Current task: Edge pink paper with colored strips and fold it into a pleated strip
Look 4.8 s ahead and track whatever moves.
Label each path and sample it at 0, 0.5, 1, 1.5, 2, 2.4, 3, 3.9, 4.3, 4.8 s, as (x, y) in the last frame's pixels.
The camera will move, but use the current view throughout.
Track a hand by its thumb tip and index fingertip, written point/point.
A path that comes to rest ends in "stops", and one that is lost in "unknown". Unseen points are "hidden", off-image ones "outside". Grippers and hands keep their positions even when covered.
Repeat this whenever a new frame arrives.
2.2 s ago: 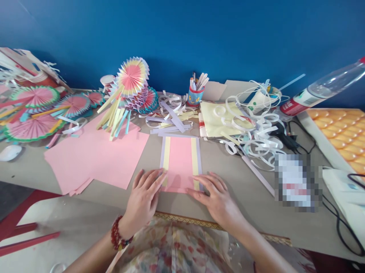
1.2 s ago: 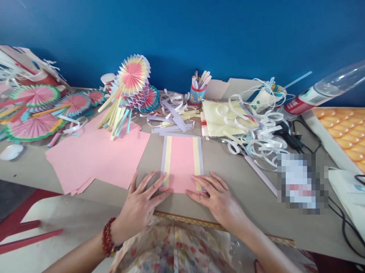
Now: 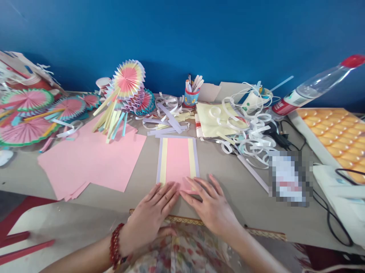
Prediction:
left hand: (178, 236)/(180, 193) (178, 233)/(180, 193) (179, 231)/(181, 193) (163, 220)/(165, 189) (169, 210)/(169, 182) (167, 221)/(169, 182) (143, 198)/(147, 186) (173, 180)/(181, 172) (164, 188)/(167, 188) (166, 183)/(165, 186)
right hand: (194, 200)/(181, 191) (208, 203)/(196, 191) (198, 206)/(190, 191) (200, 204)/(191, 190) (200, 204)/(190, 190) (198, 203)/(190, 191) (185, 193)/(182, 197) (191, 192)/(184, 187) (200, 189)/(195, 191) (197, 186)/(194, 188)

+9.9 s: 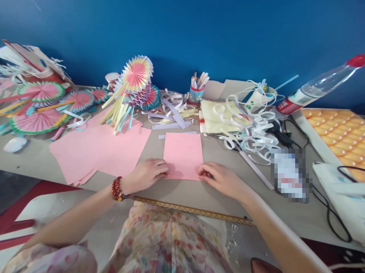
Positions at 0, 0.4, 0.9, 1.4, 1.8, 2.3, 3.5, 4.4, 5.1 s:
left hand: (168, 172)/(164, 177) (167, 173)/(165, 177) (169, 174)/(164, 178) (169, 175)/(164, 178) (169, 175)/(164, 176) (169, 176)/(162, 174) (159, 180)/(175, 177) (183, 210)/(189, 176) (182, 221)/(191, 179)
right hand: (202, 175)/(202, 178) (202, 175)/(202, 177) (202, 175)/(201, 178) (202, 175)/(201, 178) (202, 175)/(202, 178) (203, 175)/(202, 178) (203, 177)/(197, 178) (203, 177)/(197, 178) (204, 189)/(198, 179)

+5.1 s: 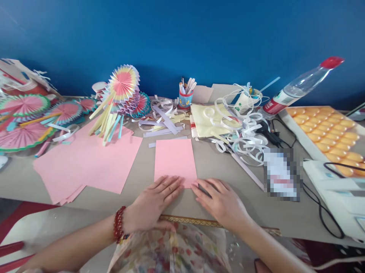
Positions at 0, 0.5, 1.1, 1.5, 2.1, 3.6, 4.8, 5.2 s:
pink paper sheet edged with yellow and purple strips: (175, 162) (175, 161) (175, 161) (175, 163) (175, 163) hidden (172, 171) (172, 169)
right hand: (198, 196)/(191, 186) (196, 198)/(190, 189) (192, 200)/(188, 186) (190, 201)/(188, 186) (196, 199)/(191, 185) (181, 180)/(178, 166) (192, 197)/(188, 197) (190, 193)/(188, 195)

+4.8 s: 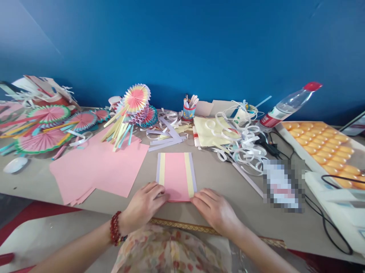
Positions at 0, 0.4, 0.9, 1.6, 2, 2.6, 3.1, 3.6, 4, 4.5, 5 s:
left hand: (163, 198)/(167, 198) (164, 194)/(163, 198) (162, 191)/(161, 195) (162, 183)/(159, 188) (162, 184)/(159, 188) (162, 185)/(159, 189) stops
right hand: (196, 203)/(191, 204) (193, 199)/(191, 201) (189, 191)/(189, 195) (187, 187)/(188, 190) (188, 187)/(189, 190) (188, 187)/(189, 191) (188, 187)/(190, 191) (189, 188)/(190, 192) (195, 189)/(195, 194) stops

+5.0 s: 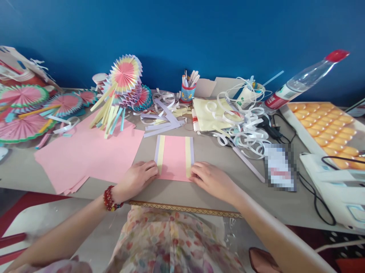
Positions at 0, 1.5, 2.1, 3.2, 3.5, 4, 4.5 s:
left hand: (157, 172)/(155, 177) (154, 197)/(160, 177) (155, 206)/(157, 176) (167, 216)/(171, 180) (153, 198)/(159, 186) (156, 178)/(162, 175) (171, 183)/(179, 174)
right hand: (192, 176)/(193, 180) (202, 190)/(188, 181) (197, 191)/(187, 182) (194, 185)/(191, 171) (186, 181)/(180, 178) (172, 198)/(169, 182) (188, 191)/(184, 183)

